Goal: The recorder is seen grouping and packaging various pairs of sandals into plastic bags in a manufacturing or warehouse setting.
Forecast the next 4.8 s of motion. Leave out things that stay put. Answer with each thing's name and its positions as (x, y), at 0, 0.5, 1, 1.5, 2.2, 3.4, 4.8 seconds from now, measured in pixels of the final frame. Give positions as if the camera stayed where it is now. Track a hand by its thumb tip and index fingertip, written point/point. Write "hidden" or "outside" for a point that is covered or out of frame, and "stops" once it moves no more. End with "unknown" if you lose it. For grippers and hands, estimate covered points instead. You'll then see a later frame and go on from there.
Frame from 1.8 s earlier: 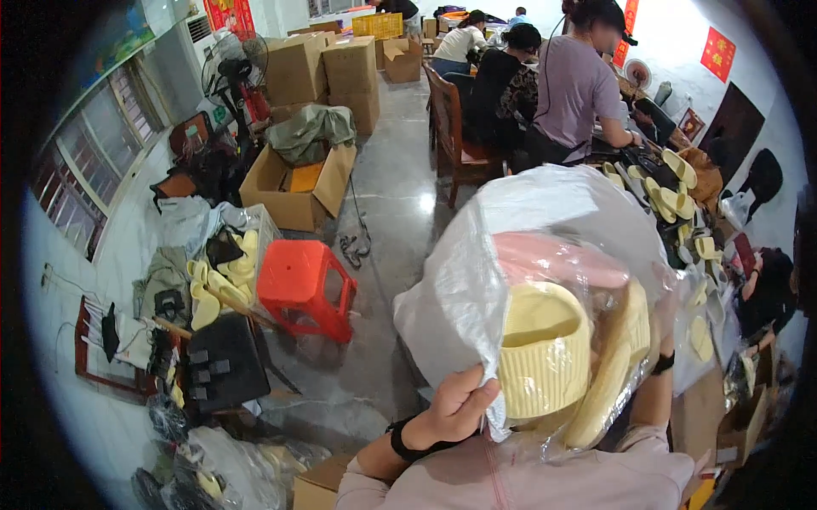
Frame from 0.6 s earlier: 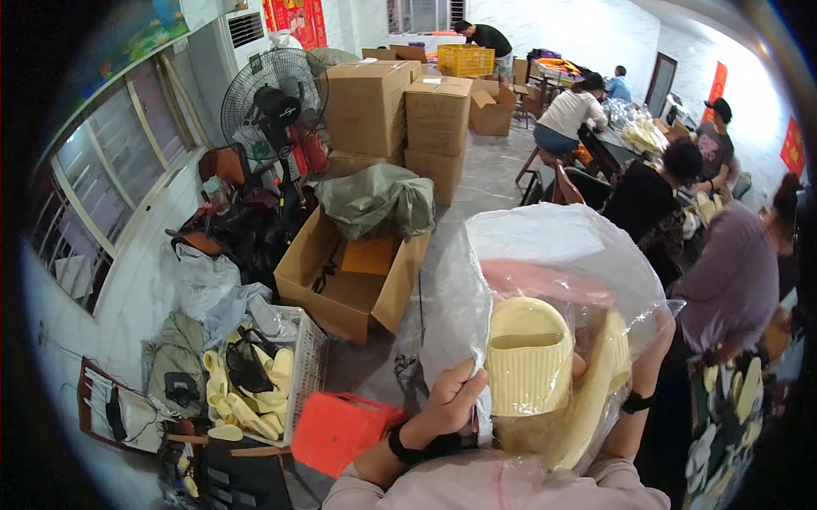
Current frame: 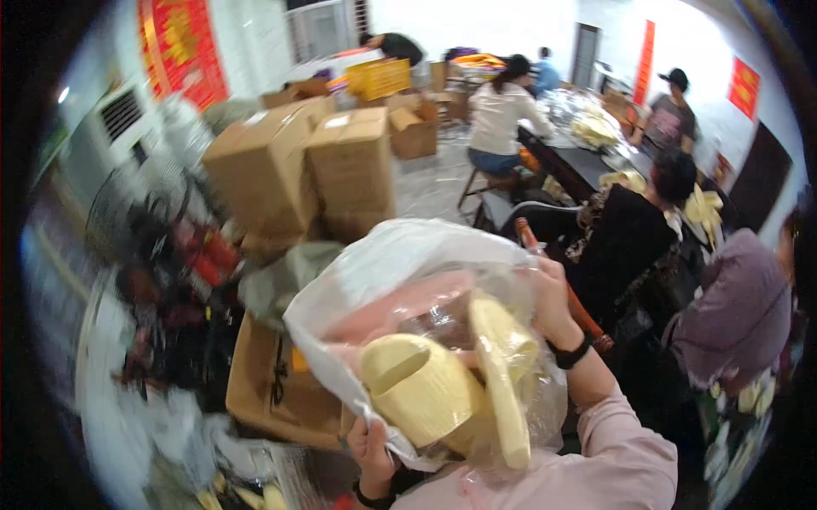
white woven sack of bagged sandals: (428, 344) (424, 200) (440, 148) (449, 127) (443, 102) (459, 85) (482, 86)
left hand: (377, 418)/(386, 404) (367, 239)/(376, 243) (416, 165)/(419, 173) (431, 131)/(435, 136) (425, 102)/(429, 104) (439, 68)/(442, 70) (458, 85)/(461, 86)
right hand: (527, 266)/(517, 269) (502, 170)/(497, 166) (500, 123)/(496, 122) (482, 110)/(480, 112) (473, 85)/(471, 85) (491, 89)/(490, 90) (460, 87)/(462, 86)

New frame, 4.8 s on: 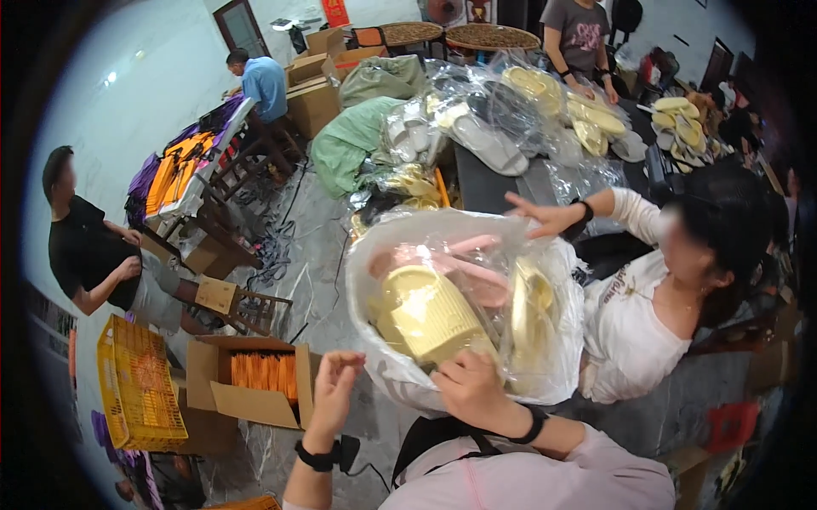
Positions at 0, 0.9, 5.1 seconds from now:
white woven sack of bagged sandals: (462, 310) (377, 236) hidden
left hand: (356, 369)/(355, 358) (381, 359)/(372, 341) (751, 353)/(747, 352)
right hand: (432, 392)/(434, 383) outside (730, 379)/(726, 383)

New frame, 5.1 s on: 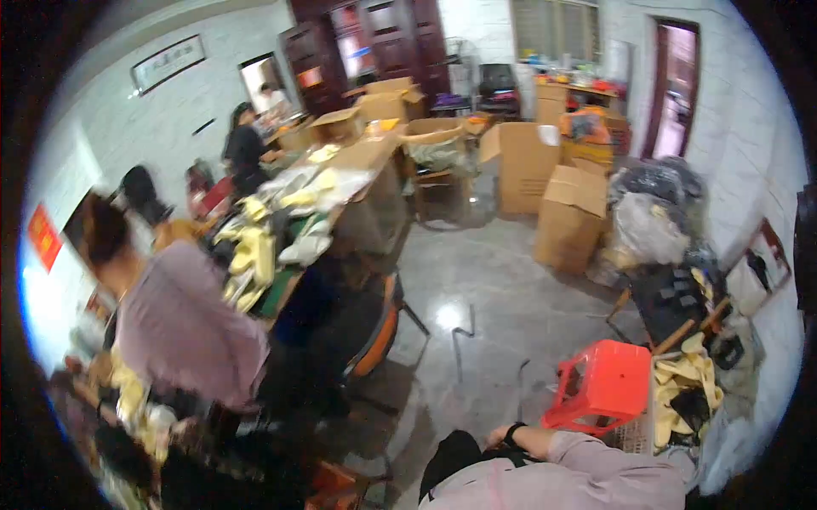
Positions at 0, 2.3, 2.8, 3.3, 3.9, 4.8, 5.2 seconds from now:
green woven sack: (437, 149) (437, 149) (431, 152) (432, 161) (436, 116) (481, 111) (492, 103)
right hand: (484, 453)/(489, 453) (468, 130)/(469, 130) (449, 149)/(450, 151) (452, 164)/(455, 167) (476, 80)/(475, 80) (527, 102)/(533, 103) (518, 84)/(522, 83)

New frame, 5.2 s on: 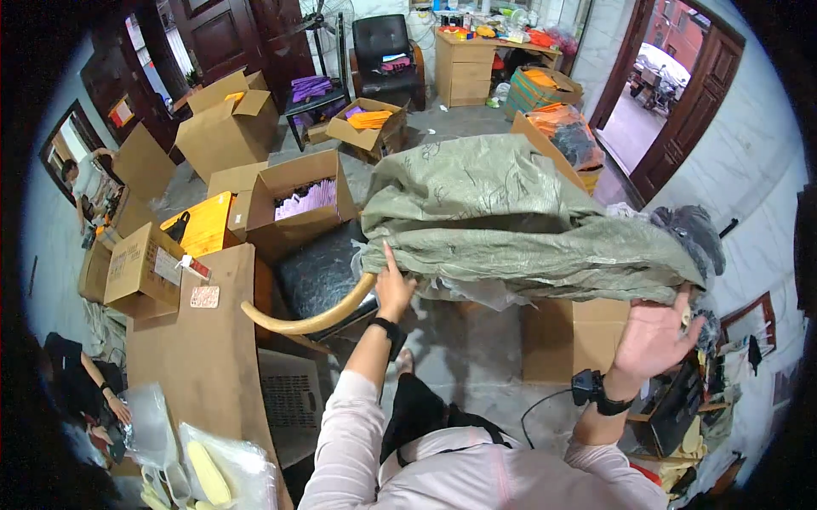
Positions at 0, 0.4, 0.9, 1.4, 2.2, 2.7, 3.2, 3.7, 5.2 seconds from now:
green woven sack: (511, 223) (472, 178) (519, 202) (441, 348) (366, 473) (350, 367) (332, 302) (339, 318) (332, 338)
left hand: (417, 279)/(383, 244) (374, 191)/(387, 190) (458, 308)/(466, 308) (427, 444)/(424, 451) outside (243, 431)/(238, 422) (253, 310)/(224, 300) (245, 327)/(250, 339) (351, 423)/(341, 414)
right hand: (702, 319)/(687, 270) (639, 251)/(631, 212) (680, 227)/(707, 212) (432, 297)/(427, 300) (414, 370)/(404, 378) (458, 229)/(451, 234) (405, 230)/(409, 222) (396, 252)/(400, 254) (351, 325)/(343, 308)

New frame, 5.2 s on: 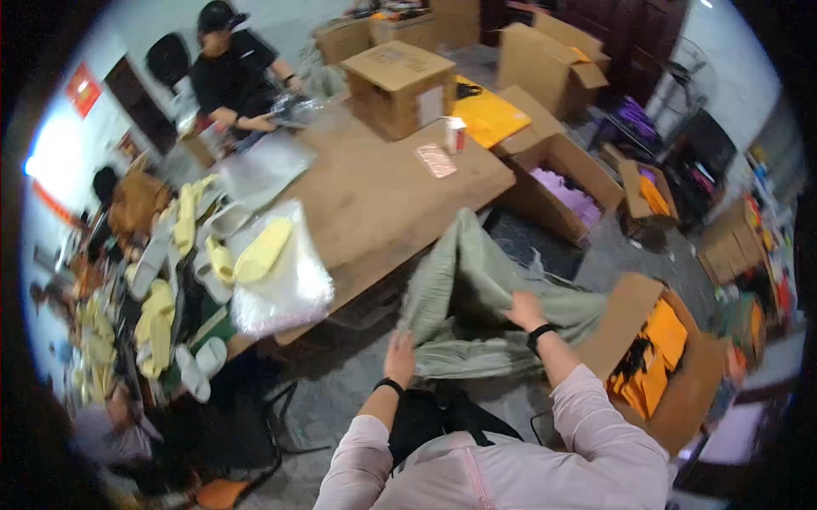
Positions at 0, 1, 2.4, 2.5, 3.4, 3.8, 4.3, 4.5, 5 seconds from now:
green woven sack: (485, 306) (409, 350) (409, 343) (402, 341) (395, 314) (409, 340) (342, 304) stops
stack of clear plastic bags: (281, 272) (281, 272) (281, 272) (281, 272) (281, 272) (281, 272) (262, 283) (268, 279) (281, 285)
left hand: (410, 358)/(412, 344) (358, 404)/(364, 393) (329, 375)/(329, 373) (327, 378)/(329, 375) (320, 370)/(325, 368) (331, 379)/(346, 366) (277, 371)/(279, 354) (259, 355)/(255, 334) (266, 345)/(270, 333)
right hand: (504, 314)/(514, 298) (442, 350)/(449, 337) (381, 387)/(400, 382) (380, 371)/(396, 350) (359, 346)/(372, 342) (370, 395)/(384, 395) (248, 310)/(257, 303) (255, 293)/(273, 269) (264, 266)/(255, 251)

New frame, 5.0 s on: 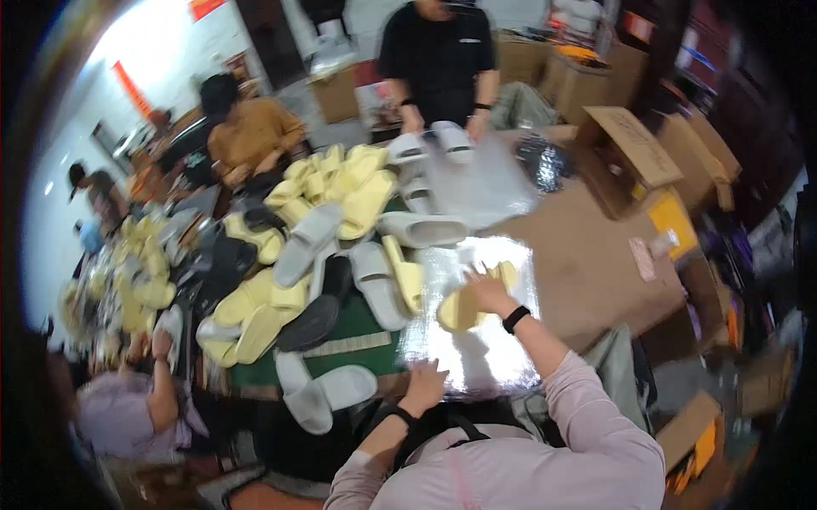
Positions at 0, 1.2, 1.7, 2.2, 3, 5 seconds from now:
yellow slide sandal: (475, 296) (460, 308) (457, 303) (449, 303) (438, 332) (479, 347)
yellow slide sandal: (403, 273) (403, 273) (403, 273) (403, 273) (407, 280) (462, 303)
pair of light gray sandals: (319, 391) (317, 382) (322, 376) (336, 368) (329, 367) (329, 367)
left hand: (440, 384)/(447, 371) (351, 385)/(338, 372) (345, 407)/(315, 375) (338, 366)/(316, 346) (409, 296)/(404, 293) (452, 363)/(460, 341)
right hand: (474, 298)/(465, 275) (451, 316)/(464, 307) (447, 307)/(458, 297) (441, 304)/(451, 294) (423, 345)/(438, 334) (485, 303)/(483, 296)

